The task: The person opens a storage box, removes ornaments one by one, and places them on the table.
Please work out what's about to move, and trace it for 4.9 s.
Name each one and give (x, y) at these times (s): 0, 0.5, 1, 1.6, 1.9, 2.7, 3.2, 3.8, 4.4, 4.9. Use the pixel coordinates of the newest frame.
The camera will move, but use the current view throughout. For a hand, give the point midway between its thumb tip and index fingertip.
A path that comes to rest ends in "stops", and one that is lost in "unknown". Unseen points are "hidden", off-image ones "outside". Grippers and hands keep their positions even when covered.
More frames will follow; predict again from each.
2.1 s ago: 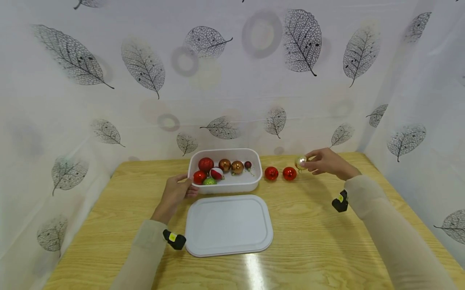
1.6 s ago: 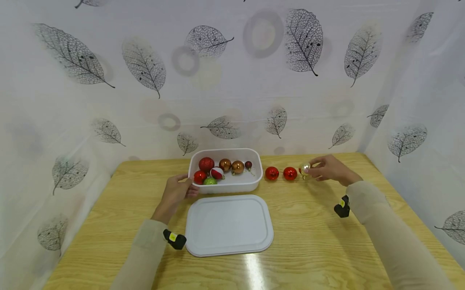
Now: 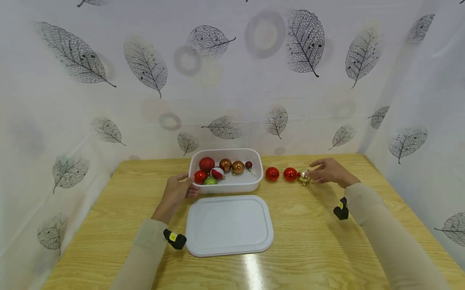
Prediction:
right hand: (308, 169) (301, 160) (280, 157) (256, 161) (244, 167) (239, 166) (235, 166) (231, 168) (232, 169) (235, 163)

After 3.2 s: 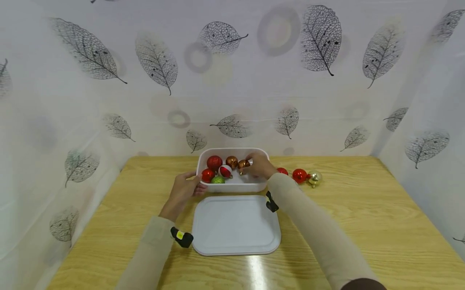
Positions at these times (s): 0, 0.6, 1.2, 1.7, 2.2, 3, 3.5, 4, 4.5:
shiny copper ball ornament: (244, 166) (242, 168) (243, 167) (247, 162) (257, 157) (294, 154) (316, 158) (330, 168) (334, 177)
right hand: (243, 166) (239, 168) (240, 168) (244, 163) (255, 157) (292, 154) (313, 157) (329, 167) (333, 174)

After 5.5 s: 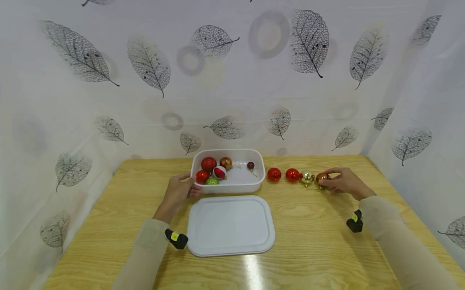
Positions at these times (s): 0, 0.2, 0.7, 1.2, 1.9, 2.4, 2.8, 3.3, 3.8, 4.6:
small dark red ball ornament: (251, 165) (251, 165) (251, 165) (251, 165) (251, 165) (251, 165) (251, 165) hidden hidden (239, 171)
right hand: (322, 177) (322, 177) (325, 174) (324, 167) (291, 155) (261, 158) (248, 162) (243, 162) (244, 163) (238, 169)

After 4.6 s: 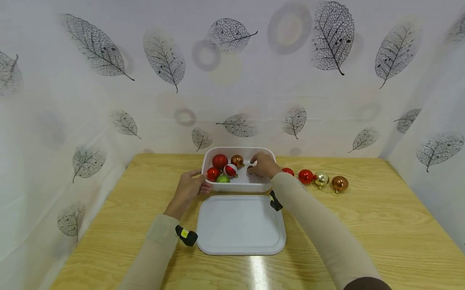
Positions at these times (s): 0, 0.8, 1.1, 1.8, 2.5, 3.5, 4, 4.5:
small dark red ball ornament: (251, 170) (249, 170) (252, 168) (266, 162) (289, 166) (293, 189) stops
right hand: (250, 168) (247, 172) (249, 169) (263, 162) (287, 167) (291, 190) (291, 192) (293, 187)

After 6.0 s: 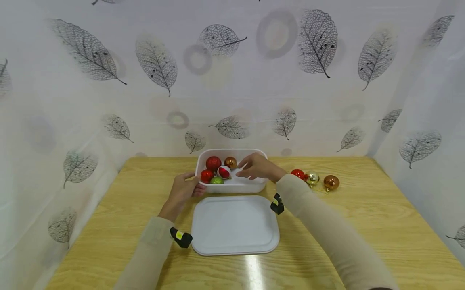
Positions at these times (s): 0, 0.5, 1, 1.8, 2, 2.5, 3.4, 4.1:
green glitter ball ornament: (217, 181) (217, 181) (216, 181) (216, 179) (218, 179) (227, 173) (253, 163) (278, 164)
right hand: (237, 172) (224, 178) (220, 181) (217, 181) (218, 180) (227, 172) (254, 161) (279, 161)

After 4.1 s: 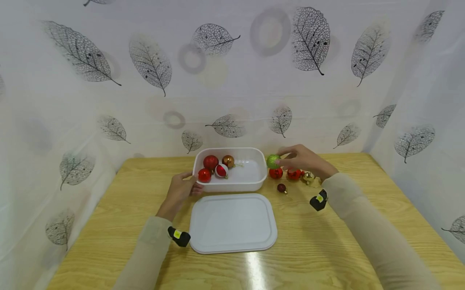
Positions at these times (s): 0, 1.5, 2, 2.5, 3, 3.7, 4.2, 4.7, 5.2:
green glitter ball ornament: (274, 162) (296, 188) stops
right hand: (275, 159) (298, 186) (297, 186) (299, 182) (294, 172) (259, 162) (241, 167) (228, 172) (221, 171)

